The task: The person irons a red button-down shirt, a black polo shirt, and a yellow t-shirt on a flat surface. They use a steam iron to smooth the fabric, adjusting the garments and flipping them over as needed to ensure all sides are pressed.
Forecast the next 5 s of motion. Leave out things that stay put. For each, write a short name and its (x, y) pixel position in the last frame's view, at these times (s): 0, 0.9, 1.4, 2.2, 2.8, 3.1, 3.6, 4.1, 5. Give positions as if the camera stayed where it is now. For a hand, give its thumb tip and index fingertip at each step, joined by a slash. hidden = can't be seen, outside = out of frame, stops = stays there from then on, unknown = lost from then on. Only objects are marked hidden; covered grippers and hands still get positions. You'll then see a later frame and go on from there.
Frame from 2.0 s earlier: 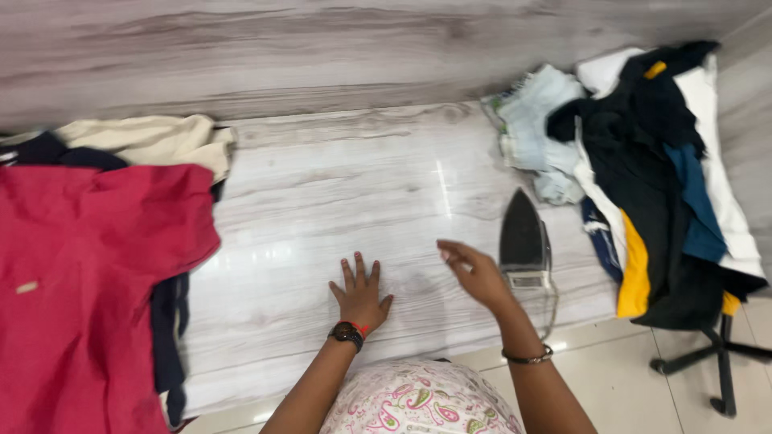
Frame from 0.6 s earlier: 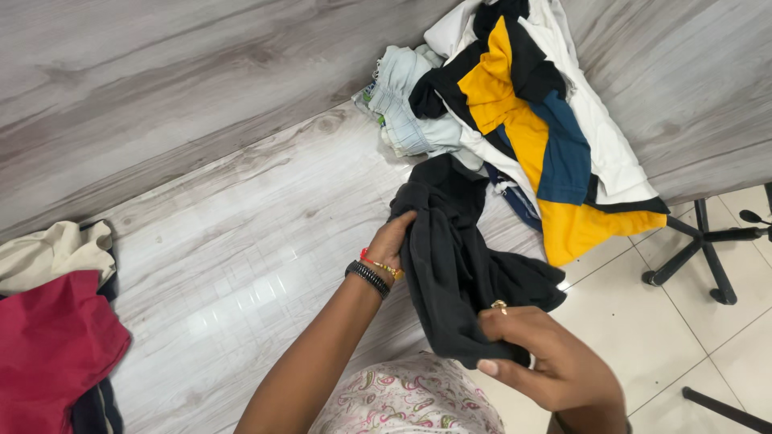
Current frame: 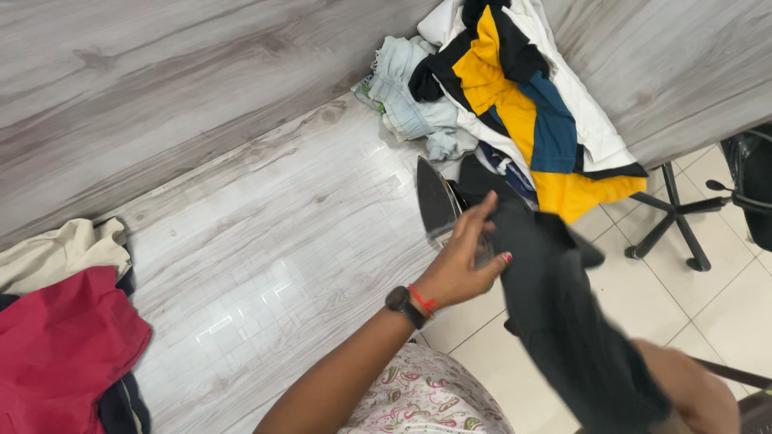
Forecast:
black polo shirt: (555, 301) (524, 298) (466, 288) (331, 252) (276, 328) (286, 327) (289, 287) (295, 277) (293, 234)
left hand: (495, 240)/(492, 200) (285, 273)/(263, 276) (260, 231)/(272, 229) (173, 264)/(159, 251) (192, 290)/(168, 281) (252, 291)/(227, 257) (209, 224)/(189, 214) (241, 294)/(203, 279) (275, 259)/(235, 236)
right hand: (751, 321)/(727, 279) outside (673, 251)/(686, 214) (286, 371)/(263, 349) (344, 270)/(349, 248) (352, 239)/(359, 221) (363, 179)/(372, 161) (348, 246)/(362, 207) (342, 220)/(349, 192)

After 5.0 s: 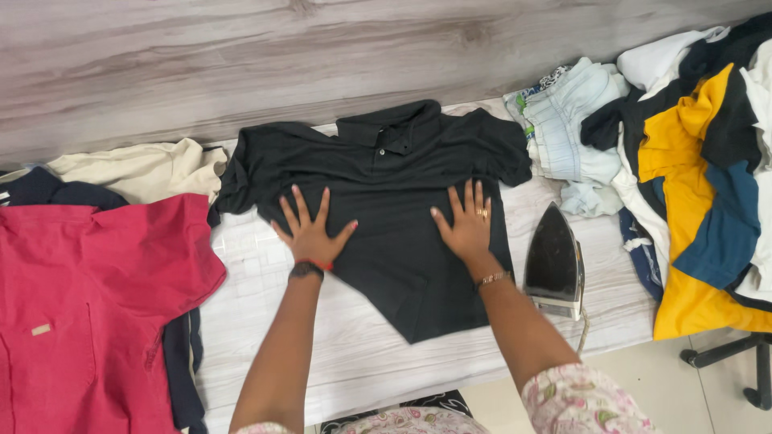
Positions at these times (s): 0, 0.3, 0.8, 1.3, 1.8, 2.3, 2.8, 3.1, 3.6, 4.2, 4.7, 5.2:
black polo shirt: (386, 211) (396, 203) (388, 224) (392, 254) (398, 244) (402, 269) (404, 266) (395, 264) (391, 262) (352, 269) (354, 273) (384, 247)
steam iron with white handle: (555, 263) (555, 263) (555, 263) (555, 263) (566, 263) (518, 335) (489, 332) (381, 365) (252, 323) (346, 316) (472, 288) (486, 211)
left hand: (357, 226)/(327, 189) (374, 243)/(380, 223) (334, 305)/(336, 297) (336, 343)/(335, 329) (396, 372)/(405, 331) (368, 340)/(370, 315) (370, 380)/(376, 345) (282, 332)/(270, 318) (274, 338)/(240, 303) (280, 295)/(255, 264) (286, 255)/(272, 224) (420, 253)/(399, 179)
right hand: (434, 212)/(452, 185) (441, 213)/(453, 190) (465, 269)/(486, 241) (602, 265)/(596, 266) (567, 255)/(569, 257) (516, 289)/(518, 299) (523, 291)/(530, 305) (459, 308)/(468, 318) (274, 313)/(300, 297) (376, 290)/(401, 292) (503, 257)/(514, 277) (464, 203)/(479, 203)

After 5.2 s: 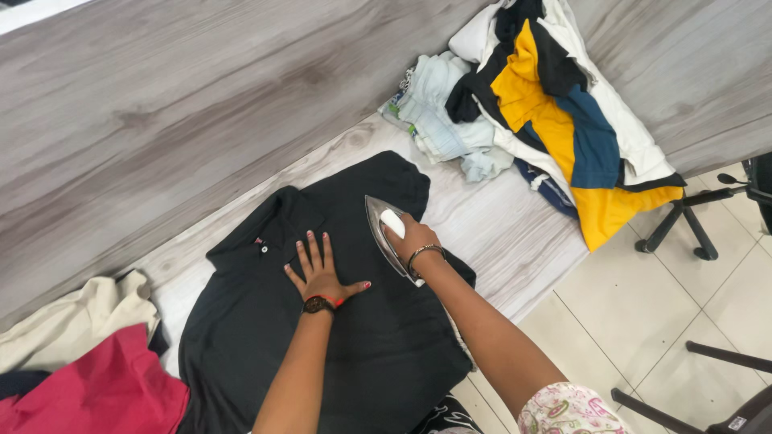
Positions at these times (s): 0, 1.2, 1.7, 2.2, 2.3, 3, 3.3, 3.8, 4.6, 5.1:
black polo shirt: (338, 301) (338, 301) (349, 302) (338, 292) (340, 293) (352, 282) (352, 282) (352, 282) (352, 282) (350, 235)
steam iron with white handle: (393, 236) (406, 214) (429, 288) (400, 205) (394, 203) (358, 282) (424, 247) (479, 266) (453, 274) (415, 215)
left hand: (370, 289)/(320, 234) (372, 286)/(320, 230) (285, 344)/(254, 333) (241, 271)/(208, 254) (241, 263)/(211, 247) (305, 349)/(284, 330) (305, 350)/(284, 329) (307, 346)/(286, 324) (352, 345)/(323, 322) (320, 255)/(301, 229)
right hand: (385, 228)/(400, 221) (399, 206)/(414, 201) (420, 292)/(434, 277) (391, 189)/(410, 189) (378, 199)/(399, 192) (349, 278)/(364, 266) (421, 234)/(436, 237) (477, 250)/(490, 258) (445, 261)/(459, 268) (399, 200)/(420, 192)

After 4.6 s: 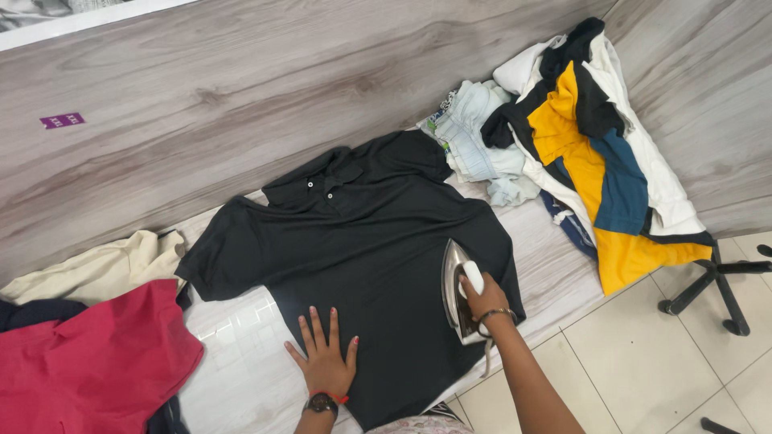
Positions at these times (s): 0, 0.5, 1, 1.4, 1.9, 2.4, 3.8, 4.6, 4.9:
black polo shirt: (368, 271) (372, 231) (364, 235) (364, 235) (369, 255) (378, 262) (378, 262) (385, 290) (379, 290)
steam iron with white handle: (466, 289) (437, 221) (377, 280) (412, 302) (429, 314) (489, 296) (482, 307) (486, 323) (422, 321)
left hand: (355, 336)/(332, 309) (340, 245)/(329, 218) (369, 346)/(336, 308) (327, 374)/(326, 342) (388, 350)/(360, 308) (395, 354)/(365, 307) (412, 346)/(380, 273) (410, 391)/(391, 341) (394, 353)/(375, 307)
right hand: (459, 275)/(472, 285) (425, 208)/(447, 204) (376, 274)/(393, 268) (415, 290)/(433, 289) (428, 297)/(447, 292) (480, 275)/(491, 287) (467, 296)/(481, 299) (460, 312)/(475, 306) (404, 317)/(420, 306)

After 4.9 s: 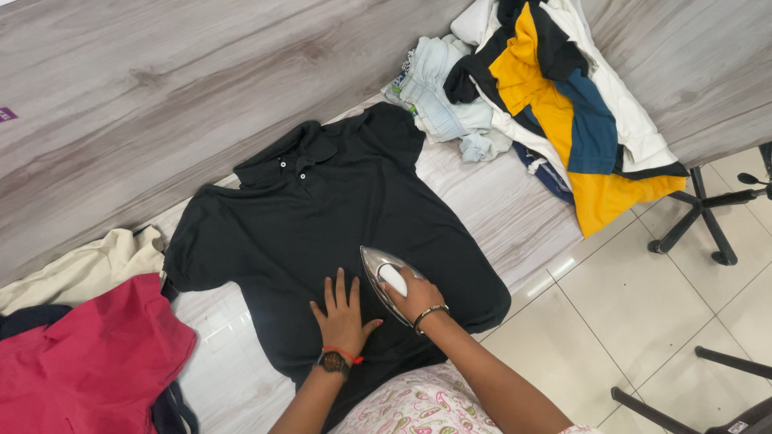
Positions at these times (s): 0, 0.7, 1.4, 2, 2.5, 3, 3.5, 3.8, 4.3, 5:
black polo shirt: (350, 253) (350, 253) (297, 291) (296, 282) (275, 299) (250, 327) (372, 236) (418, 165) (352, 267) (352, 267)
steam iron with white handle: (391, 282) (459, 254) (516, 212) (511, 198) stops
left hand: (380, 322)/(355, 279) (373, 339)/(335, 275) (270, 370)/(242, 333) (386, 233)/(378, 220) (270, 276)/(293, 272) (127, 280)/(142, 269) (257, 34)/(300, 27) (159, 0)/outside (187, 265)/(135, 273) (307, 352)/(298, 336)
right hand: (384, 285)/(400, 273) (456, 240)/(470, 247) (527, 190)/(514, 207) (546, 189)/(547, 184) (379, 342)/(378, 314) (364, 383)/(366, 371) (502, 284)/(489, 281) (567, 410)/(544, 374) (369, 405)/(352, 385) (441, 253)/(444, 238)

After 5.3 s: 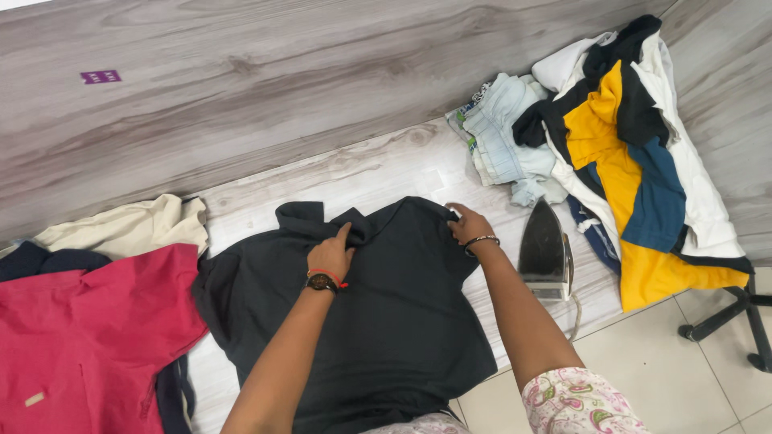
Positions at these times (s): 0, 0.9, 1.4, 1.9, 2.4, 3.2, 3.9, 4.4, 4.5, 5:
black polo shirt: (356, 313) (373, 285) (370, 297) (409, 268) (383, 280) (383, 280) (383, 280) (334, 292) (327, 294) (337, 289)
steam iron with white handle: (545, 251) (545, 251) (552, 253) (552, 338) (326, 269) (326, 314) (321, 290) (345, 340) (360, 346) (382, 243)
left hand: (353, 248)/(349, 222) (378, 324)/(358, 288) (434, 322)/(419, 279) (461, 248)/(456, 223) (326, 311)/(281, 266) (308, 248)/(313, 231) (303, 292)/(285, 260) (264, 280)/(254, 252) (251, 273)/(241, 245) (334, 284)/(316, 251)
right hand: (449, 224)/(447, 208) (564, 210)/(571, 198) (568, 267)/(564, 273) (587, 331)/(572, 333) (326, 262)/(344, 264) (331, 311)/(348, 304) (331, 271)/(351, 284) (349, 323)/(375, 331) (368, 326)/(385, 345) (387, 222)/(405, 235)

